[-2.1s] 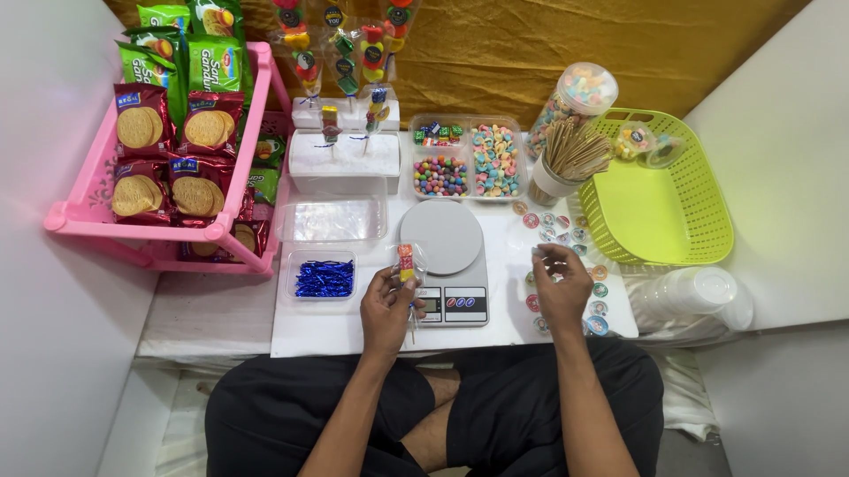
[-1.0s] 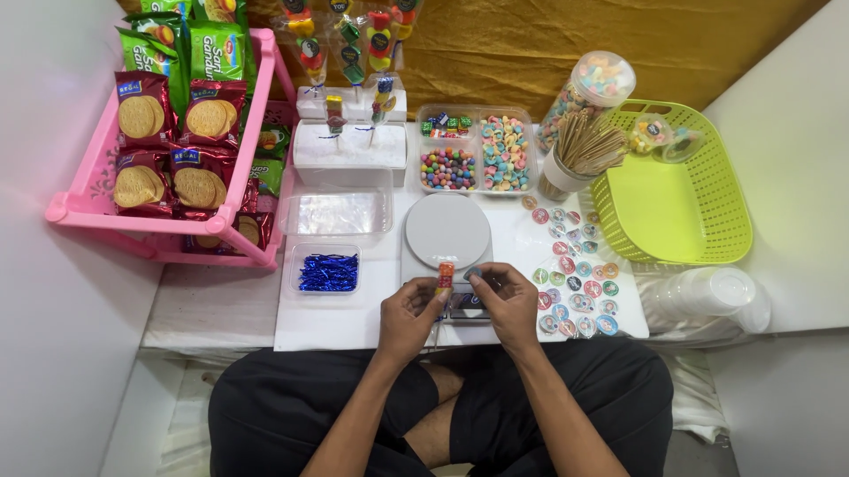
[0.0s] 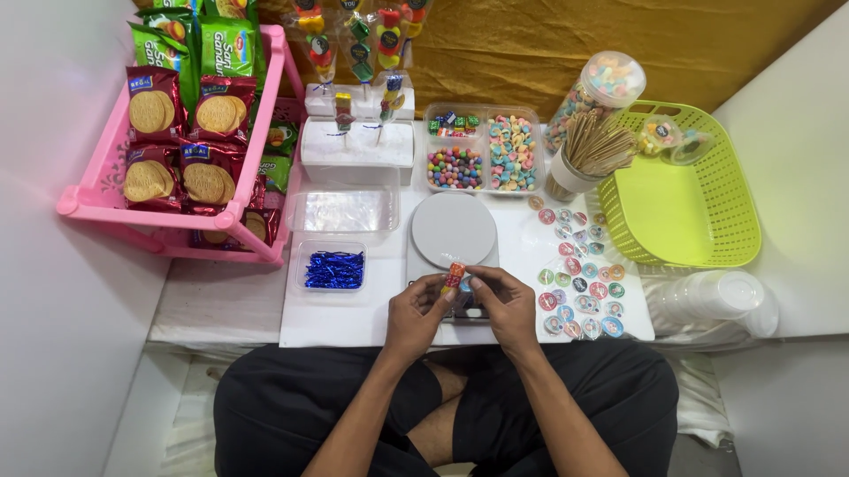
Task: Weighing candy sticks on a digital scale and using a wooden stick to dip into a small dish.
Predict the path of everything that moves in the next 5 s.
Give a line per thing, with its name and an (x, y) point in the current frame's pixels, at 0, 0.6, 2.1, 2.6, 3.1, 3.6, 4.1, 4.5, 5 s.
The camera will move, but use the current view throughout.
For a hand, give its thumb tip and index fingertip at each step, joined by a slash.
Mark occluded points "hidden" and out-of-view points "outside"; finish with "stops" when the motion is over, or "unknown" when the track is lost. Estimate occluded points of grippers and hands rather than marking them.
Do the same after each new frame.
left hand: (456, 294)/(452, 280) (457, 295)/(453, 277) (449, 289)/(450, 285) (451, 290)/(447, 290) (453, 290)/(448, 295) (451, 288)/(446, 295) (457, 292)/(446, 293) (452, 290)/(443, 298) (452, 289)/(444, 290)
right hand: (469, 281)/(465, 271) (459, 288)/(462, 287) (452, 291)/(472, 271) (452, 292)/(463, 284) (451, 299)/(456, 296) stops

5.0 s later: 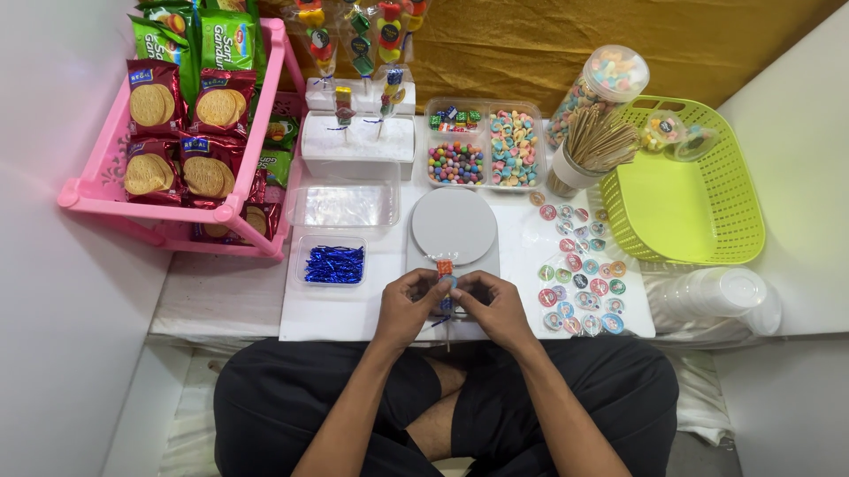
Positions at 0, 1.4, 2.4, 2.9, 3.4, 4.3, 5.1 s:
wrapped red and yellow candy stick: (444, 278) (452, 264) (456, 285) (463, 284) (464, 281) (418, 256) (400, 101)
round blue sticker: (451, 282) (453, 267) (454, 292) (461, 291) (461, 288) (419, 260) (401, 111)
left hand: (453, 283)/(446, 285) (454, 288)/(449, 278) (461, 298)/(451, 302) (466, 307)/(454, 299) (470, 317)/(456, 303) (434, 279)/(429, 269) (403, 122)/(406, 103)
right hand: (451, 295)/(452, 288) (456, 295)/(459, 273) (461, 286)/(460, 287) (464, 283)/(468, 283) (466, 280)/(472, 284) (498, 266)/(472, 270) (489, 267)/(469, 273)

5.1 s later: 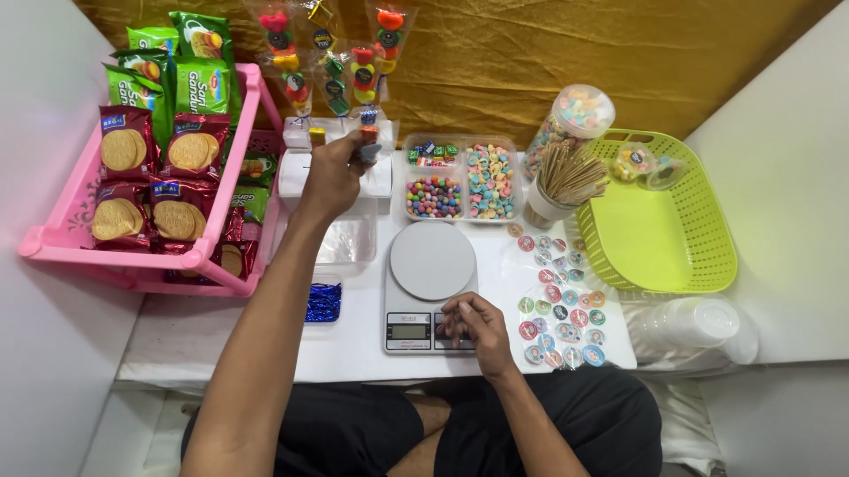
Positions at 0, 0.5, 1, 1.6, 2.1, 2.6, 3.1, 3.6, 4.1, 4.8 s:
left hand: (373, 162)/(375, 145) (369, 157)/(375, 143) (364, 174)/(371, 158) (367, 177)/(367, 160) (344, 199)/(337, 180) (406, 302)/(409, 288) (399, 305)/(390, 279) (395, 303)/(391, 276) (396, 301)/(392, 275) (395, 299)/(403, 274)
right hand: (462, 303)/(444, 309) (458, 303)/(441, 309) (457, 303)/(441, 309) (455, 304)/(440, 310) (452, 308)/(441, 311) (454, 311)/(443, 312) (507, 290)/(497, 290) (480, 296)/(482, 278) (462, 296)/(472, 277) (462, 300)/(464, 274)

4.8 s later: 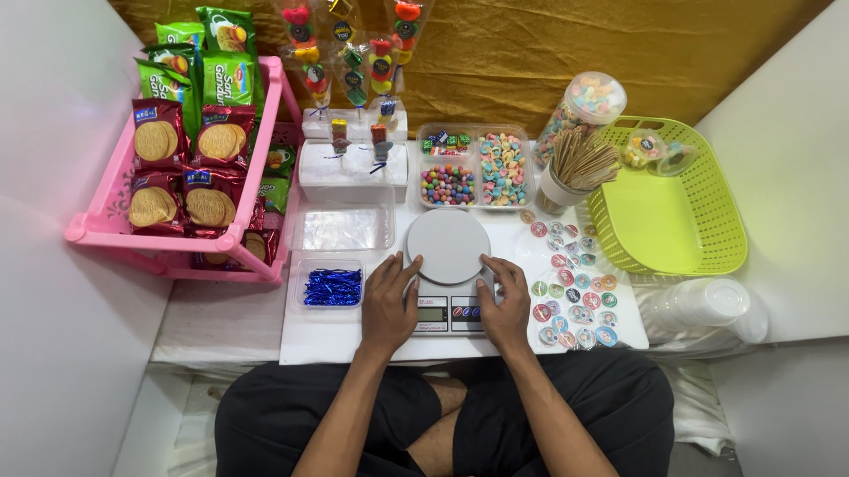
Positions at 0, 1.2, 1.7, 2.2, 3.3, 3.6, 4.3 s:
left hand: (415, 281)/(421, 258) (416, 279)/(420, 250) (413, 277)/(403, 252) (418, 275)/(404, 249) (426, 277)/(413, 258) (434, 282)/(414, 255) (433, 275)/(415, 249)
right hand: (478, 282)/(480, 257) (477, 283)/(481, 257) (476, 282)/(480, 255) (479, 281)/(484, 255) (493, 275)/(512, 256) (492, 276)/(510, 256) (501, 275)/(512, 258)

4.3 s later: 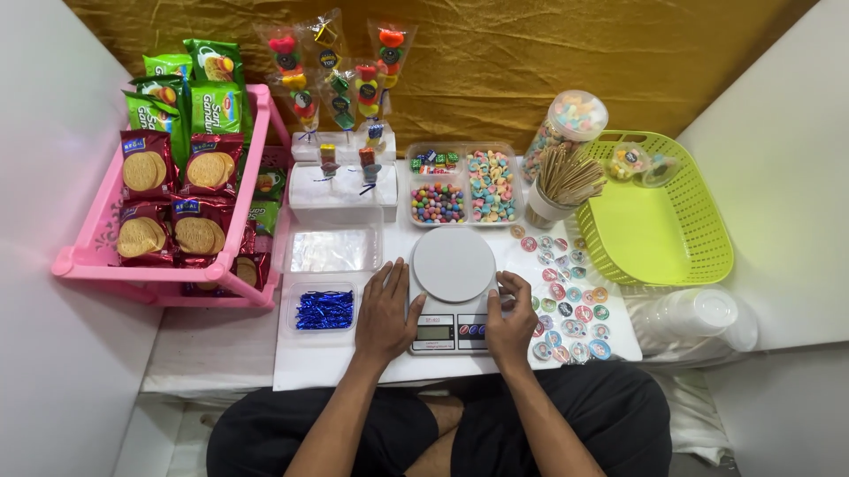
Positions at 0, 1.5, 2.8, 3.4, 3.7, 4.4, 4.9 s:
small clear plastic cup: (710, 310) (710, 310) (710, 310) (701, 311) (704, 316) (819, 295) (497, 256)
right hand: (492, 291)/(503, 274) (495, 294)/(496, 281) (633, 179)/(632, 176) (675, 305)/(711, 284) (681, 330)/(711, 297) (785, 292)/outside (509, 269)/(517, 220)

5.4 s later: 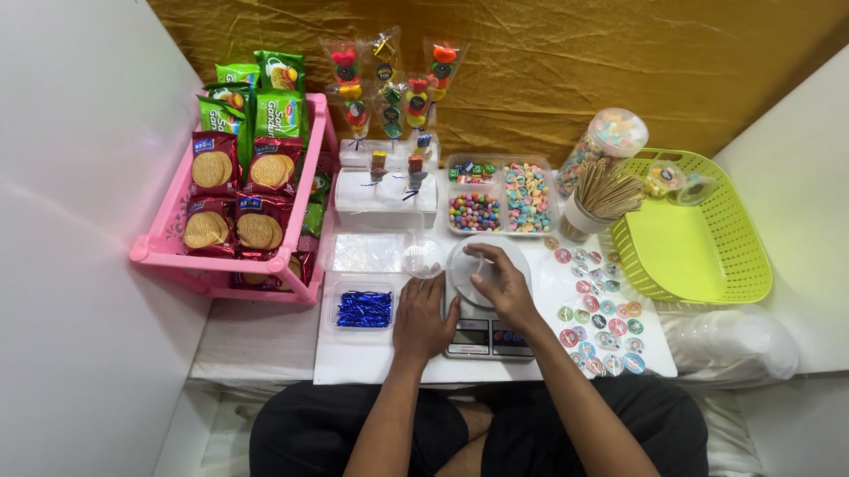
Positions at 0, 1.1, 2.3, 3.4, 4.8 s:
thin wooden stick: hidden hidden hidden (630, 205) (542, 253)
right hand: (471, 275)/(469, 245) (470, 290)/(482, 253) (533, 271)/(538, 245) (643, 209)/(648, 207) (557, 239)/(561, 236)

